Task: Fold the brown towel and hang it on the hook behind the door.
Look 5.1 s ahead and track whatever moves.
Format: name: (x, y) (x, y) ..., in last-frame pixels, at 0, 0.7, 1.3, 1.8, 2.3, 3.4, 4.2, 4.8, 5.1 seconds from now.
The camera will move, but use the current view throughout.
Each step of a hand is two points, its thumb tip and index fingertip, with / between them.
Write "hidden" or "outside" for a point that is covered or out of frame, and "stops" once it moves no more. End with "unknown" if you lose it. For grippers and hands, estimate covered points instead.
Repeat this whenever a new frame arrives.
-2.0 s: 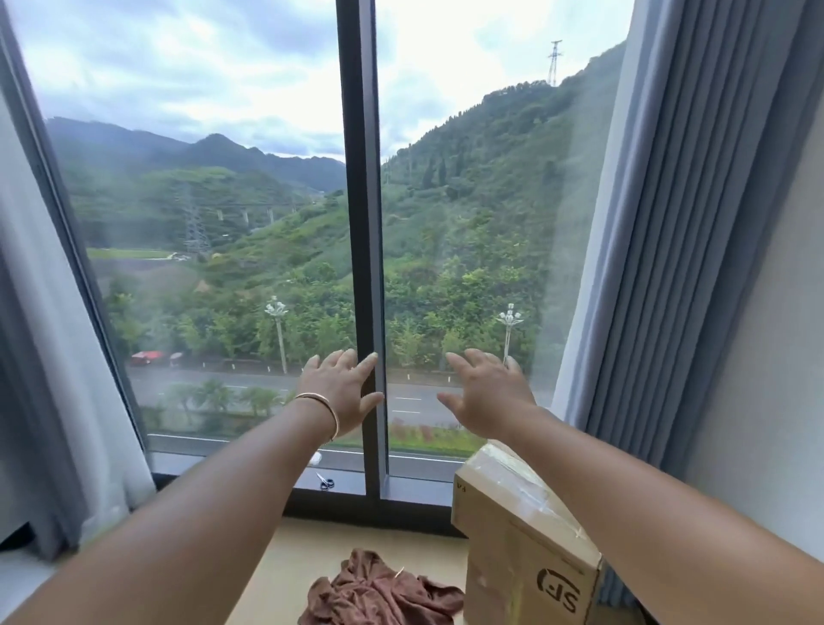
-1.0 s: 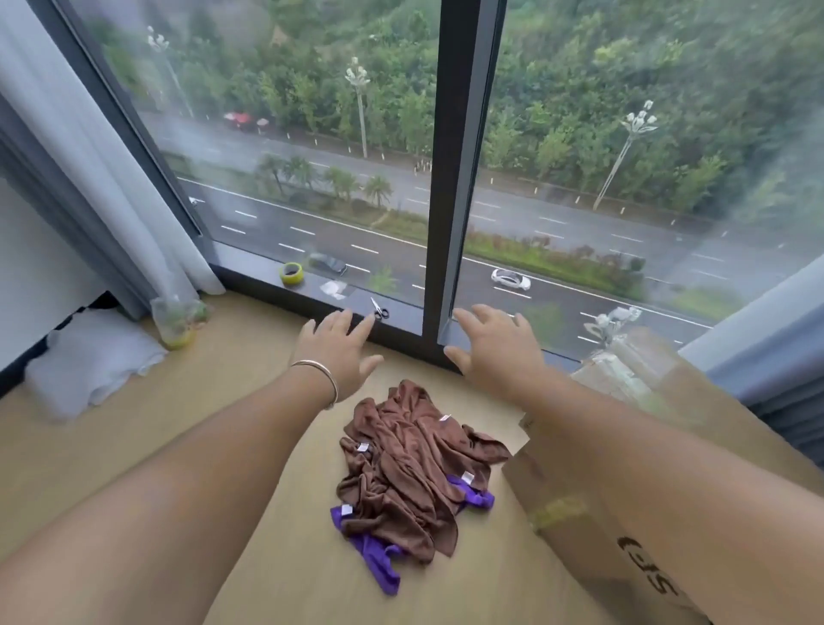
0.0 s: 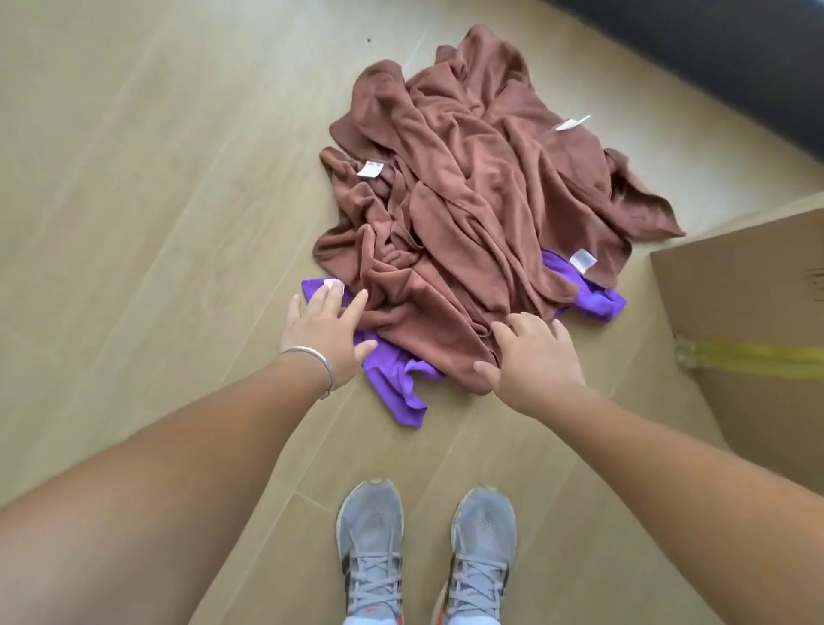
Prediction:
brown towel: (418, 271) (409, 289) (100, 128) outside (45, 532) (255, 526) (276, 518) outside outside
left hand: (373, 334)/(360, 286) (313, 316)/(326, 298) outside unknown
right hand: (474, 360)/(494, 326) (510, 344)/(515, 332) outside unknown

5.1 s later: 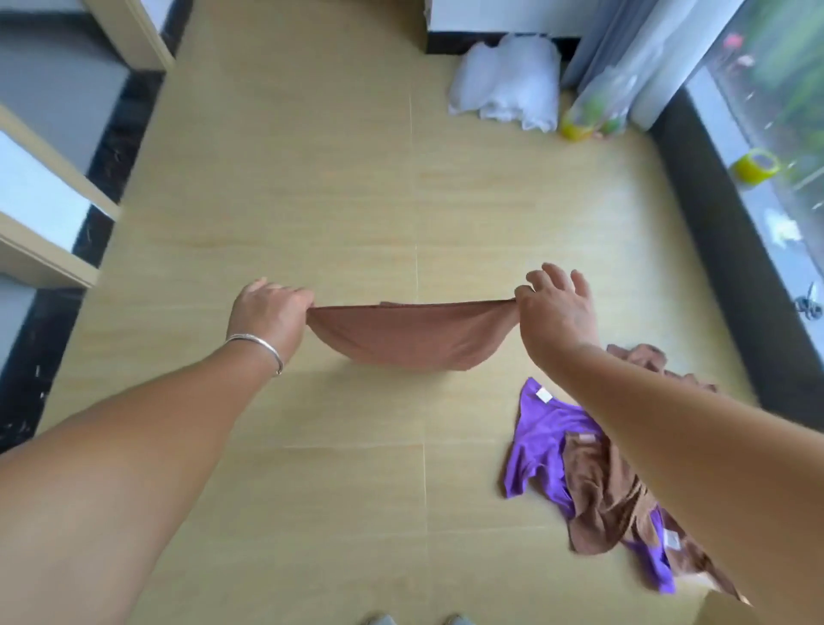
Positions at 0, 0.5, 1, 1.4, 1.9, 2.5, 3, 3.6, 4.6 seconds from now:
brown towel: (412, 332) (377, 218) (388, 487) (398, 576) (398, 539) (404, 355) (369, 219) (391, 410) (393, 457)
left hand: (293, 311)/(303, 312) (152, 95)/(170, 102) (268, 574)/(280, 556) outside (305, 568)/(305, 570) (260, 272)/(264, 278) (203, 132)/(213, 153) (303, 496)/(302, 496) (318, 491)/(320, 493)
right hand: (537, 304)/(524, 293) (709, 150)/(653, 136) (560, 575)/(530, 540) outside (527, 561)/(516, 554) (563, 260)/(539, 255) (582, 168)/(562, 170) (509, 486)/(500, 475) (479, 479)/(482, 478)

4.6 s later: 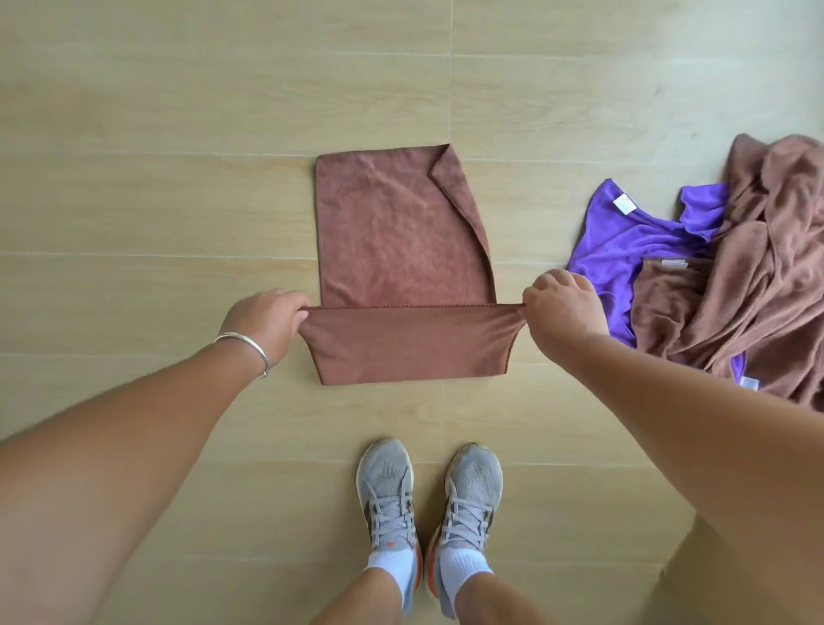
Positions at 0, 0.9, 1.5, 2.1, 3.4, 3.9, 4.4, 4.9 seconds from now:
brown towel: (406, 271) (404, 261) (404, 264) (405, 264) (405, 263) (404, 263) (411, 242) (413, 246)
left hand: (299, 307)/(302, 311) (310, 156)/(314, 158) (318, 167)/(320, 160) (391, 202)/(396, 174) (370, 194)/(366, 167) (322, 186)/(316, 185) (325, 150)/(322, 144) (370, 243)/(365, 209)
right hand: (528, 304)/(531, 304) (482, 146)/(488, 143) (475, 151)/(474, 140) (477, 153)/(453, 140) (482, 163)/(486, 150) (481, 157)/(486, 153) (503, 138)/(508, 137) (469, 222)/(479, 193)

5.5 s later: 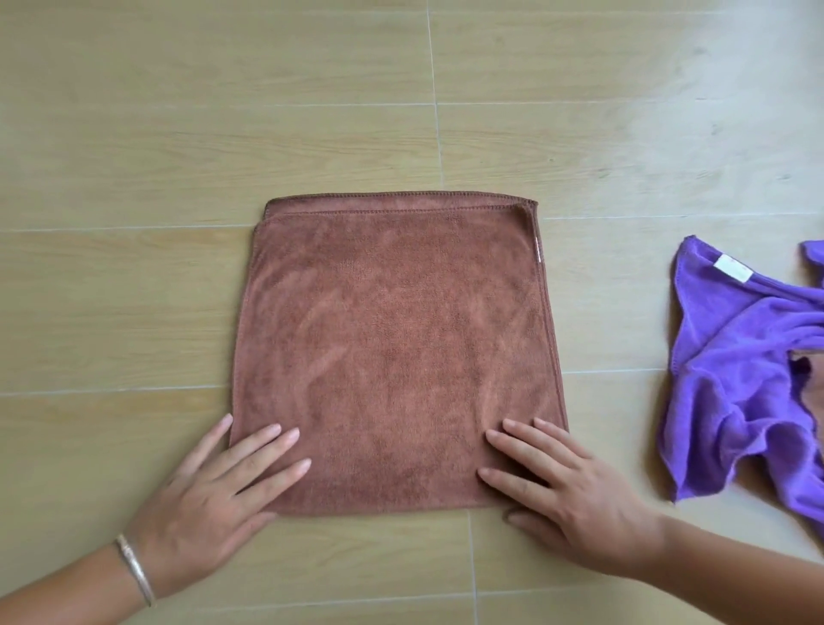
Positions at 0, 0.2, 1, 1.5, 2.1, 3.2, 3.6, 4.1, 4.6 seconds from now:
brown towel: (397, 354) (397, 347) (442, 345) hidden hidden hidden hidden hidden hidden
right hand: (505, 510)/(484, 464) (516, 476)/(494, 446) unknown

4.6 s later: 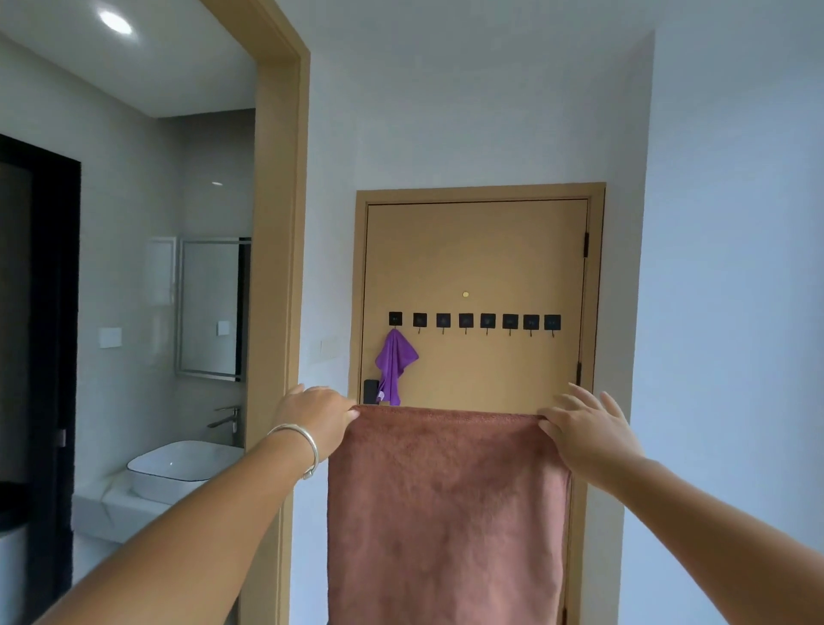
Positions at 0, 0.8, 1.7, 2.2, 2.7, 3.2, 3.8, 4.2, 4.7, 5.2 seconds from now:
brown towel: (447, 515) (434, 382) (382, 338) (400, 333) (410, 335) (406, 340) (407, 323) (407, 323) hidden hidden
left hand: (350, 404)/(350, 419) (379, 350)/(375, 361) (376, 328)/(373, 335) (390, 327)/(394, 327) (398, 331)/(404, 327) (409, 350)/(410, 352) (429, 326)/(432, 318) (481, 331)/(485, 317) (531, 342)/(537, 325) (539, 359)/(551, 338)
right hand: (546, 419)/(532, 407) (482, 356)/(476, 353) (443, 338)/(444, 337) (450, 337)/(442, 335) (434, 328)/(430, 326) (424, 352)/(422, 347) (455, 340)/(450, 333) (507, 344)/(507, 334) (555, 360)/(562, 347) (535, 373)/(550, 357)

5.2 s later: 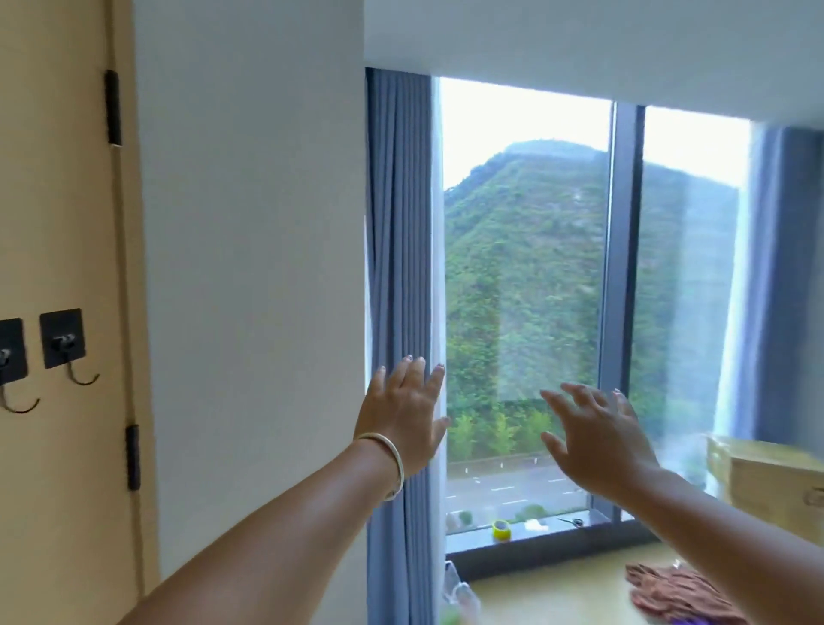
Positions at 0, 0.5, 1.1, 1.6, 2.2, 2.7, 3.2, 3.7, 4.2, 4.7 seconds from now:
left hand: (448, 411)/(439, 356) (785, 446)/(772, 380) outside outside outside outside outside outside outside outside
right hand: (536, 429)/(539, 382) outside outside outside outside outside outside outside outside outside

